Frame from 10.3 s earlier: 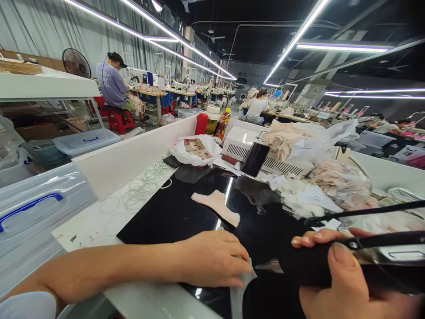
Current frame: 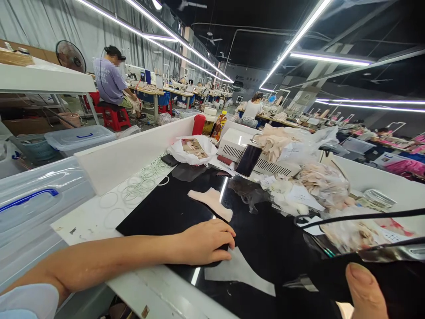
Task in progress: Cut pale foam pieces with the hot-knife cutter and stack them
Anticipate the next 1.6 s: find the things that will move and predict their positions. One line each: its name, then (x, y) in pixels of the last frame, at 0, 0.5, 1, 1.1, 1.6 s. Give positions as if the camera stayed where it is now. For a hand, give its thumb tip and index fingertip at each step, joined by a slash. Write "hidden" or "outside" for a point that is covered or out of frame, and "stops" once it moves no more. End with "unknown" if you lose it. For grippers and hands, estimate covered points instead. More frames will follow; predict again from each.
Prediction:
thin translucent pale foam piece: (240, 270) (234, 256) (222, 211) (219, 206) (212, 201)
left hand: (232, 259)/(235, 253) (233, 248)/(233, 247) (219, 206)/(220, 199) (216, 199)/(217, 190) (208, 192)/(210, 193)

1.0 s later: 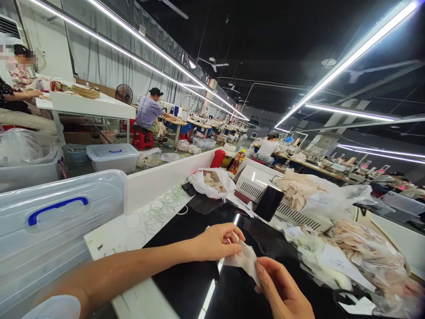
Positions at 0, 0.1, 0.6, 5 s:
thin translucent pale foam piece: (244, 259) (241, 252) (232, 242) (230, 238)
left hand: (241, 252)/(243, 243) (239, 243)/(239, 232) (227, 231)/(230, 233) outside
right hand: (256, 263)/(254, 260) (254, 257)/(252, 254) (240, 245)/(236, 243) outside

